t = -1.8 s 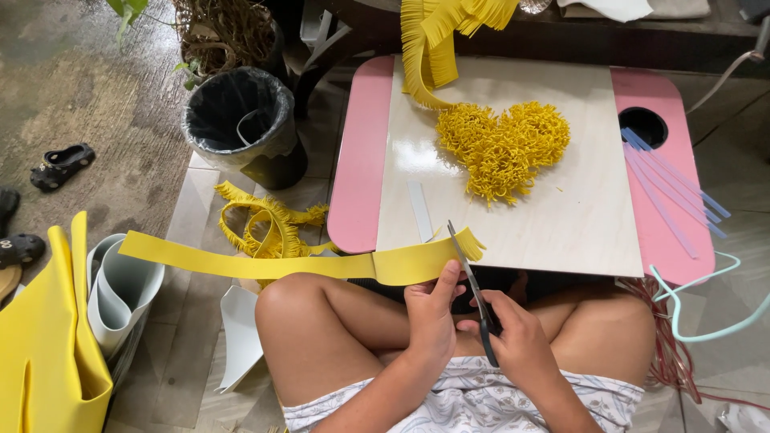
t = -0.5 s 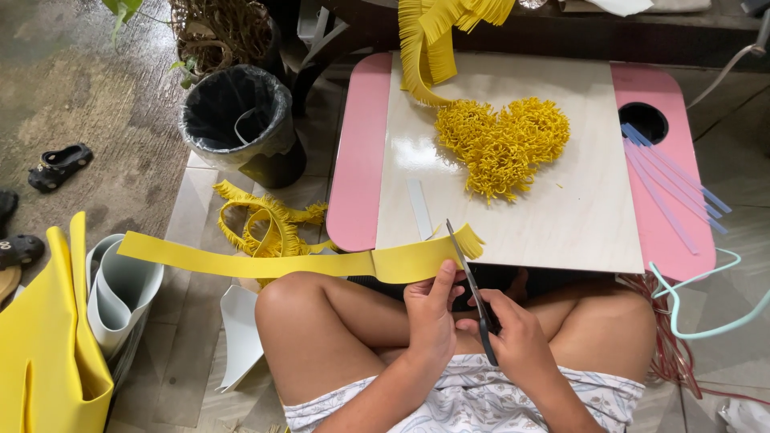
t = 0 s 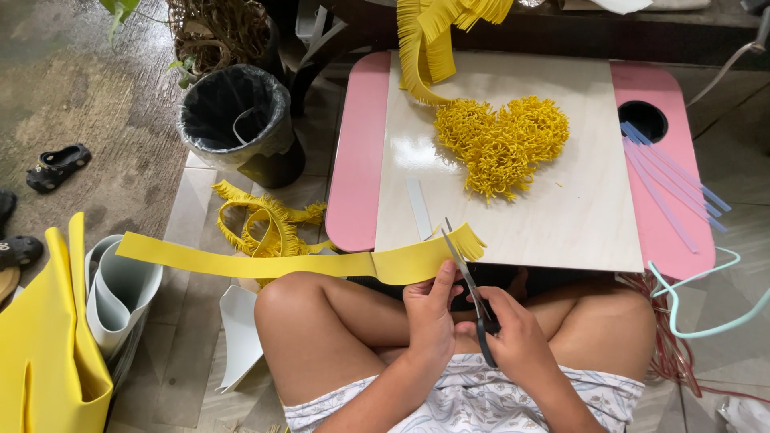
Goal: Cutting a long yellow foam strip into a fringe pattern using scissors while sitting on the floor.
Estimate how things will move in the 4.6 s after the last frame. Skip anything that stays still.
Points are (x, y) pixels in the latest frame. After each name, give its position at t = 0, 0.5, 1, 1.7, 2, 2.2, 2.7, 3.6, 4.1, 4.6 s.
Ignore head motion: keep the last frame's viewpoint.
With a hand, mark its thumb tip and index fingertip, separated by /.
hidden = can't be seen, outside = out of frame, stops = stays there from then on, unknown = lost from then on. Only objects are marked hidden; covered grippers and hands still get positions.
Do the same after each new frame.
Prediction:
right hand: (456, 332)/(471, 296) (456, 333)/(472, 294) (455, 335)/(469, 295) (459, 336)/(472, 303) (460, 331)/(469, 309) (459, 335)/(467, 305) (458, 334)/(467, 306) (457, 331)/(470, 299) (458, 334)/(470, 295) (467, 328)/(468, 314)

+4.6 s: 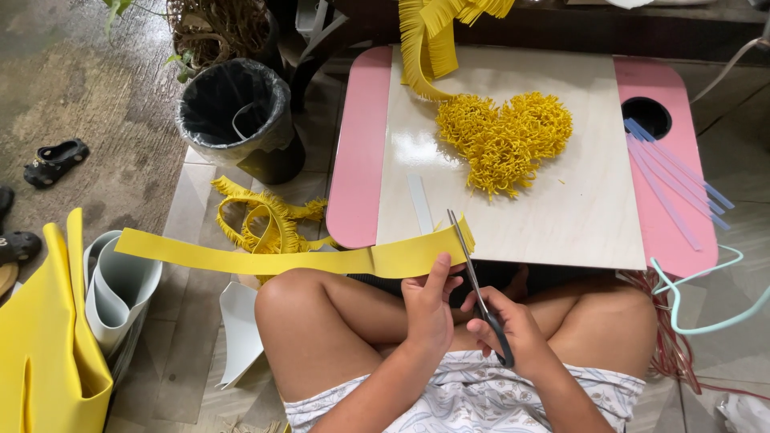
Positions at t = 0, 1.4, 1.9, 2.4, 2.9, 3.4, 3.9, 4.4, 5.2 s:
left hand: (444, 260)/(446, 253) (447, 260)/(447, 254) (448, 262)/(452, 259) (449, 262)/(453, 262) (446, 260)/(453, 260) (447, 262)/(454, 261) (449, 262)/(451, 261) (454, 263)/(453, 260) (456, 273)/(460, 274)
right hand: (467, 325)/(468, 310) (460, 326)/(466, 308) (457, 327)/(467, 302) (456, 329)/(469, 297) (454, 332)/(467, 295) (455, 332)/(469, 293) (458, 331)/(469, 297) (461, 326)/(471, 304) (482, 322)/(461, 298)

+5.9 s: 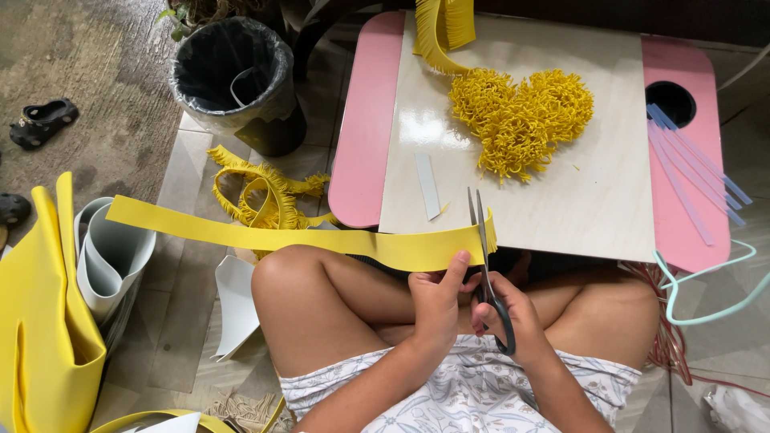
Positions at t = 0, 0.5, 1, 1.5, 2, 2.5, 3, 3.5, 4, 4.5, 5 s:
black-handled scissors: (487, 277) (487, 277) (478, 285) stops
right hand: (480, 304)/(466, 289) (478, 304)/(467, 290) (480, 318)/(457, 290) (463, 313)/(462, 295) (467, 317)/(462, 288) (461, 314)/(463, 297) stops

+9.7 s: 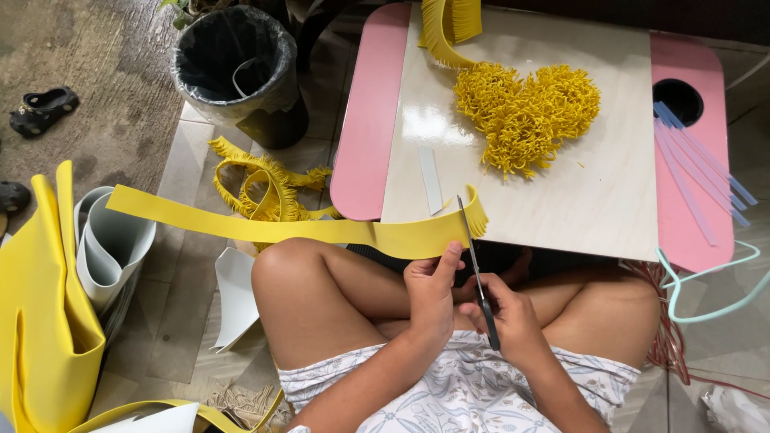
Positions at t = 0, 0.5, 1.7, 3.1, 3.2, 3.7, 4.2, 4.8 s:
left hand: (455, 248)/(459, 254) (456, 250)/(461, 251) (459, 248)/(461, 249) (468, 262)/(467, 273) (469, 262)/(467, 273) (465, 260)/(467, 269) (454, 247)/(454, 253) (453, 247)/(452, 248)
right hand: (458, 310)/(466, 292) (456, 312)/(470, 284) (456, 312)/(468, 281) (477, 304)/(467, 287) (477, 304)/(467, 286) (483, 310)/(464, 283) (469, 311)/(458, 290) (471, 313)/(461, 294)

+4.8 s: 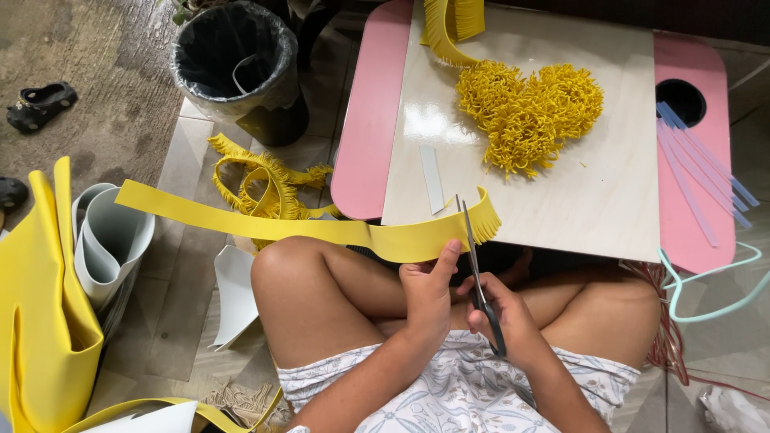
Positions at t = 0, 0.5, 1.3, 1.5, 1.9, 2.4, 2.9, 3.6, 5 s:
left hand: (454, 246)/(453, 247) (454, 246)/(452, 247) (452, 244)/(452, 245) (453, 244)/(453, 245) (454, 247)/(454, 246) (471, 263)/(469, 261) (472, 261)/(470, 258) (473, 261)/(470, 260) (452, 247)/(452, 246)
right hand: (471, 313)/(461, 293) (458, 311)/(464, 293) (454, 311)/(464, 287) (454, 311)/(464, 289) (459, 312)/(461, 295) (475, 307)/(468, 291) (474, 305)/(468, 287) (474, 304)/(468, 289) (483, 312)/(458, 282)

